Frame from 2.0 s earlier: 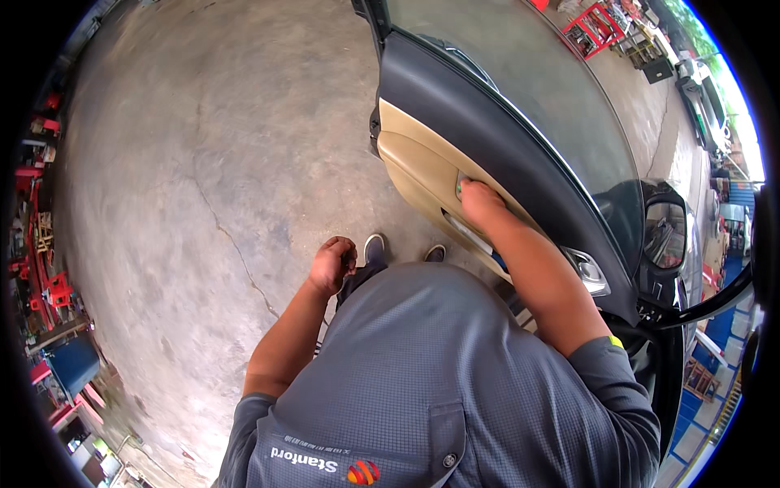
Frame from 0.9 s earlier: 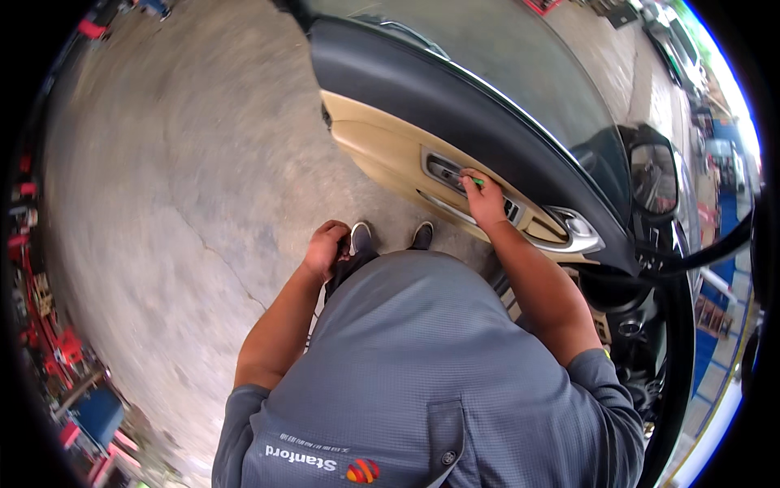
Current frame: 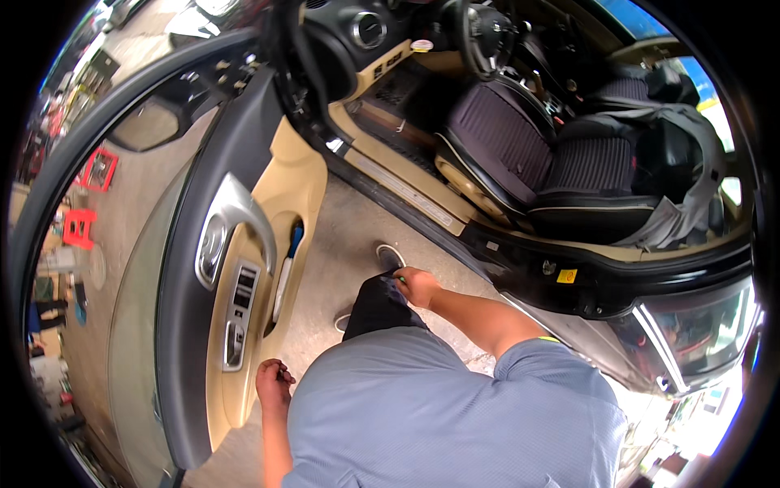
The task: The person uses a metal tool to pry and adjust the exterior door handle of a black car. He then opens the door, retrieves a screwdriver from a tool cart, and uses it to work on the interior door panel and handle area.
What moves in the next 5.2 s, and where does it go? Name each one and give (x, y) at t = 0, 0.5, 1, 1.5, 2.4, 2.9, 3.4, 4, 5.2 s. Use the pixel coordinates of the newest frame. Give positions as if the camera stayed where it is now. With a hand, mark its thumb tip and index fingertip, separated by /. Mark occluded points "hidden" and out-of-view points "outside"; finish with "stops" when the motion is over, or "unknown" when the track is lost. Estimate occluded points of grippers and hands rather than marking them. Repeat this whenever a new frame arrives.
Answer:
small green-handled screwdriver: (399, 279) (438, 198) (438, 188) (508, 186) hidden hidden (385, 238) hidden (481, 128)
left hand: (276, 366)/(277, 361) (327, 323)/(323, 318) (428, 213)/(423, 200) (363, 253)/(349, 243) (366, 285)/(356, 284) (372, 363)/(375, 364) (325, 377)/(322, 374) (339, 336)/(333, 334) (371, 325)/(363, 328)
right hand: (397, 283)/(396, 278) (432, 207)/(431, 205) (423, 204)/(422, 208) (500, 191)/(501, 194) (449, 212)/(448, 209) (448, 192)/(447, 189) (388, 245)/(390, 239) (493, 178)/(494, 177) (478, 159)/(472, 152)

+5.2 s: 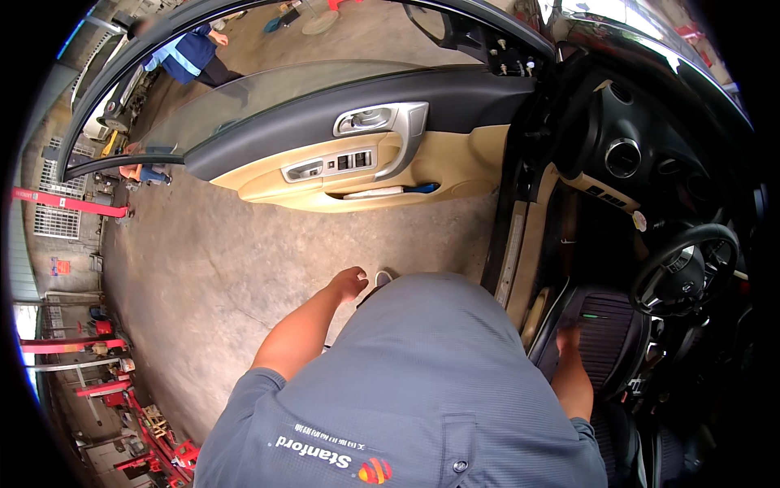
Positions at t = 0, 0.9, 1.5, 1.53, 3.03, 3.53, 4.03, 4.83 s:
left hand: (367, 282)/(364, 277) (308, 331)/(307, 329) (311, 335)/(314, 335) (311, 334)/(314, 334) (292, 307)/(293, 305) (322, 283)/(321, 277) (300, 342)/(303, 339) (284, 332)/(285, 331)
right hand: (561, 327)/(566, 318) (467, 304)/(470, 296) (424, 304)/(431, 296) (427, 303)/(434, 295) (438, 323)/(441, 320) (471, 310)/(473, 308) (485, 241)/(488, 237) (441, 268)/(443, 260)

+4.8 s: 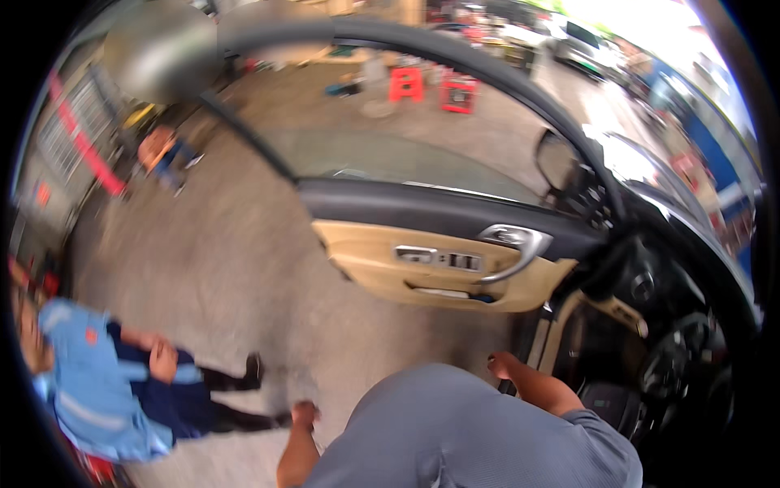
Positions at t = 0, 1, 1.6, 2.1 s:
left hand: (317, 404)/(316, 402) (334, 437)/(334, 437) (325, 411)/(327, 410) (330, 439)/(331, 438)
right hand: (490, 369)/(490, 363) (483, 376)/(482, 374) (580, 137)/(579, 124) (505, 34)/(516, 34)

